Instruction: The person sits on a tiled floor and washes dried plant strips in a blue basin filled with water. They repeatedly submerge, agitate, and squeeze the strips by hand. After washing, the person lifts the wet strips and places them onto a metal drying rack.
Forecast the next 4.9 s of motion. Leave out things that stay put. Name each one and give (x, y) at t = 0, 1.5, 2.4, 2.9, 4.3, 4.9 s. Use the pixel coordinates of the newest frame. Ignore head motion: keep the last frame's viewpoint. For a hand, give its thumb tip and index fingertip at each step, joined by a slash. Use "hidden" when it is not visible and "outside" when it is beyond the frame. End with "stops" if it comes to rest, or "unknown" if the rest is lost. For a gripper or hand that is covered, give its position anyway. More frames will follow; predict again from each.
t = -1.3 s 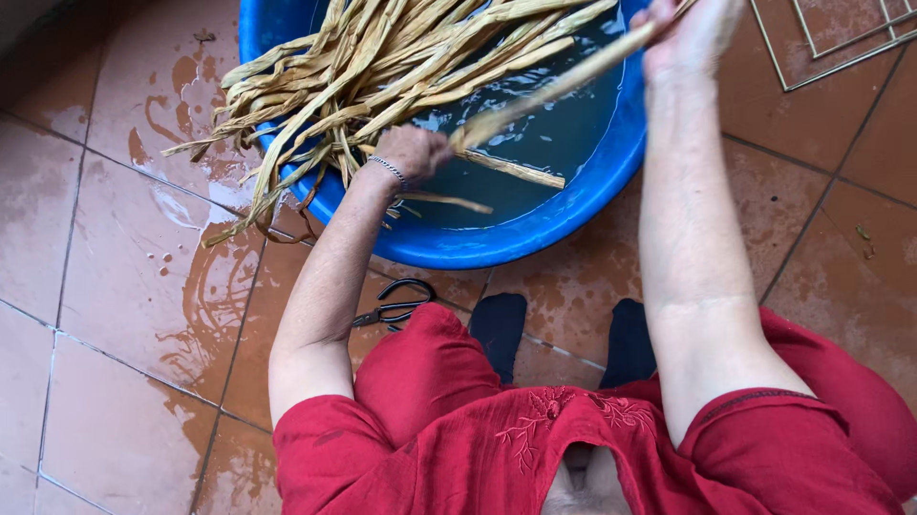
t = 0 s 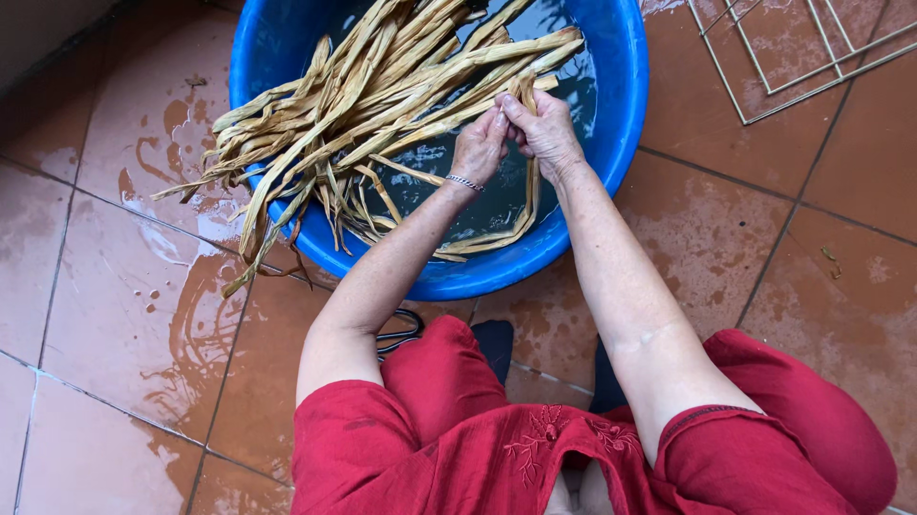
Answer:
bundle of wet plant strips: (530, 186) (514, 163) (510, 169) (513, 163) (505, 166) (502, 169)
left hand: (504, 113)/(511, 131) (472, 138)/(464, 132) (510, 114)/(514, 131) (451, 191)/(448, 194) (488, 140)/(490, 135) (490, 121)/(493, 132)
right hand: (507, 98)/(503, 106) (551, 81)/(547, 96) (510, 83)/(508, 97) (567, 81)/(558, 87) (510, 91)/(516, 83) (490, 107)/(494, 101)

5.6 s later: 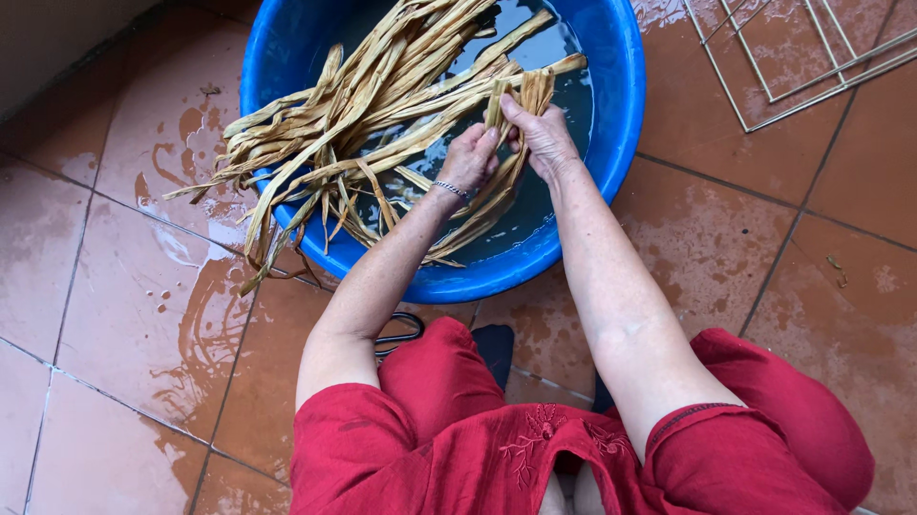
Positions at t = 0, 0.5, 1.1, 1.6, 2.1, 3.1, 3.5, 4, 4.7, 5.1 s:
bundle of wet plant strips: (504, 179) (510, 183) (519, 182) (506, 176) (503, 182) (508, 201) (509, 179) (509, 179) (511, 189) (510, 192)
left hand: (499, 133)/(510, 142) (513, 142)/(507, 150) (485, 173)/(478, 172) (405, 200)/(403, 198) (488, 152)/(482, 141) (478, 120)/(464, 96) (483, 135)/(479, 130) (488, 143)/(480, 139) (511, 142)/(510, 145) (509, 162)/(515, 168)
right hand: (506, 102)/(504, 108) (515, 93)/(512, 100) (555, 100)/(556, 109) (567, 98)/(556, 107) (520, 124)/(522, 107) (552, 94)/(548, 124) (564, 96)/(547, 105) (531, 114)/(531, 107) (516, 112)/(516, 101) (513, 113)/(517, 109)

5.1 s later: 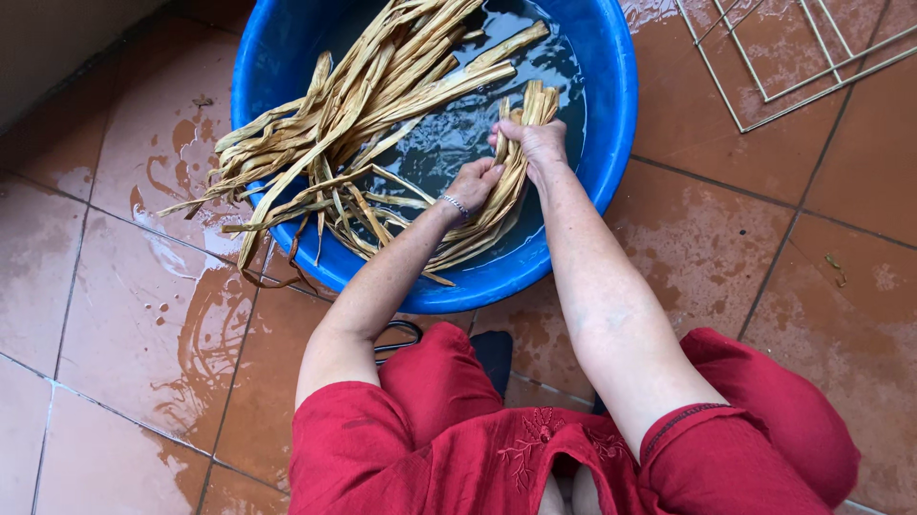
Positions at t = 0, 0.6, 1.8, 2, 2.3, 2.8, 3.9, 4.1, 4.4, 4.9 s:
bundle of wet plant strips: (504, 197) (499, 198) (520, 206) (509, 196) (507, 201) (491, 188) (478, 171) (465, 148) (451, 194) (446, 198)
left hand: (503, 167)/(509, 173) (488, 163)/(491, 160) (515, 179)/(516, 170) (489, 165)/(494, 163) (503, 158)/(510, 151) (408, 206)/(410, 201) (389, 204)/(390, 194) (361, 176)/(360, 162) (373, 251)/(361, 199) (483, 202)/(481, 164)
right hand: (505, 119)/(509, 114) (506, 121)/(508, 117) (531, 102)/(527, 121) (534, 97)/(518, 114) (505, 117)/(502, 120) (556, 102)/(555, 112) (585, 97)/(573, 106) (580, 91)/(567, 101) (523, 134)/(538, 135) (504, 132)/(522, 126)

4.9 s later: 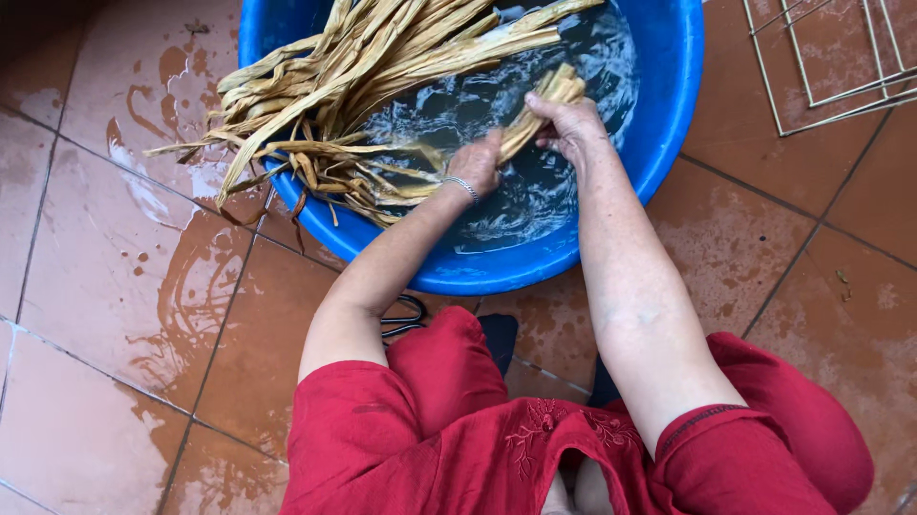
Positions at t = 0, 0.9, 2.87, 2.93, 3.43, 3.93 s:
bundle of wet plant strips: (458, 160) (516, 103) (513, 32) (514, 54) (534, 137) (572, 60)
left hand: (496, 169)/(499, 128) (440, 138)/(441, 123) (374, 113)/(375, 107) (366, 126)/(367, 118) (403, 181)/(392, 160) (566, 128)/(564, 79)
right hand: (530, 94)/(548, 91) (602, 65)/(607, 65) unknown

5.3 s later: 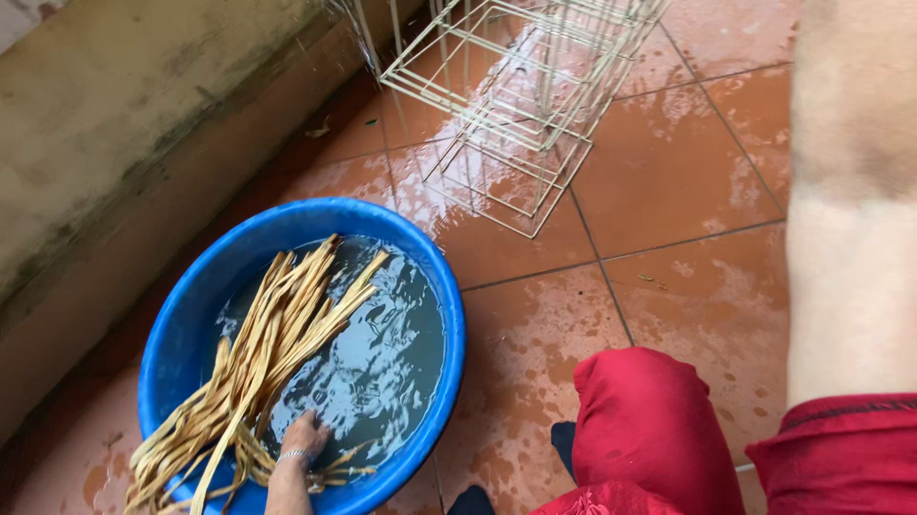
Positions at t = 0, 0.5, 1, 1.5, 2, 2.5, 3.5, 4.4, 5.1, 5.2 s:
small bunch of wet plant strips: hidden hidden hidden hidden (381, 337) (377, 377) (352, 346) (372, 372) (385, 387) (380, 386)
left hand: (334, 422)/(320, 411) (326, 411)/(314, 401) (336, 402)/(329, 393) (333, 378)/(294, 331) (370, 377)/(364, 370) (355, 371)/(367, 383) (361, 332)/(370, 350) (348, 412)/(352, 425) (345, 383)/(332, 378) (339, 364)/(320, 348)

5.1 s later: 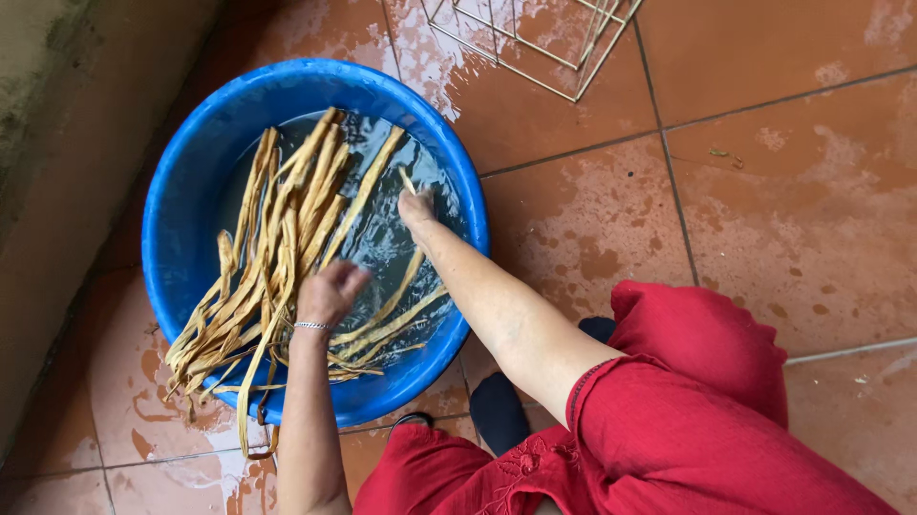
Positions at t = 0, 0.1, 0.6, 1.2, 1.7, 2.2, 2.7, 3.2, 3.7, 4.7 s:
small bunch of wet plant strips: (407, 275) (402, 274) (403, 268) (392, 268) (393, 243) (403, 258) (425, 261) (425, 247) (428, 251) (422, 259)
left hand: (363, 279)/(350, 273) (353, 260)/(331, 244) (360, 285)/(356, 280) (336, 252)/(337, 241) (381, 277)/(386, 283) (384, 260)/(382, 250) (393, 225)/(406, 236) (406, 237)/(412, 237) (405, 244)/(415, 251) (364, 235)/(373, 240)
right hand: (403, 189)/(409, 193) (402, 189)/(406, 191) (390, 191)/(397, 189) (374, 192)/(366, 212) (389, 187)/(388, 185) (386, 209)/(387, 204) (389, 215)/(391, 212) (395, 187)/(400, 202) (393, 201)/(399, 197) (376, 213)/(385, 212)

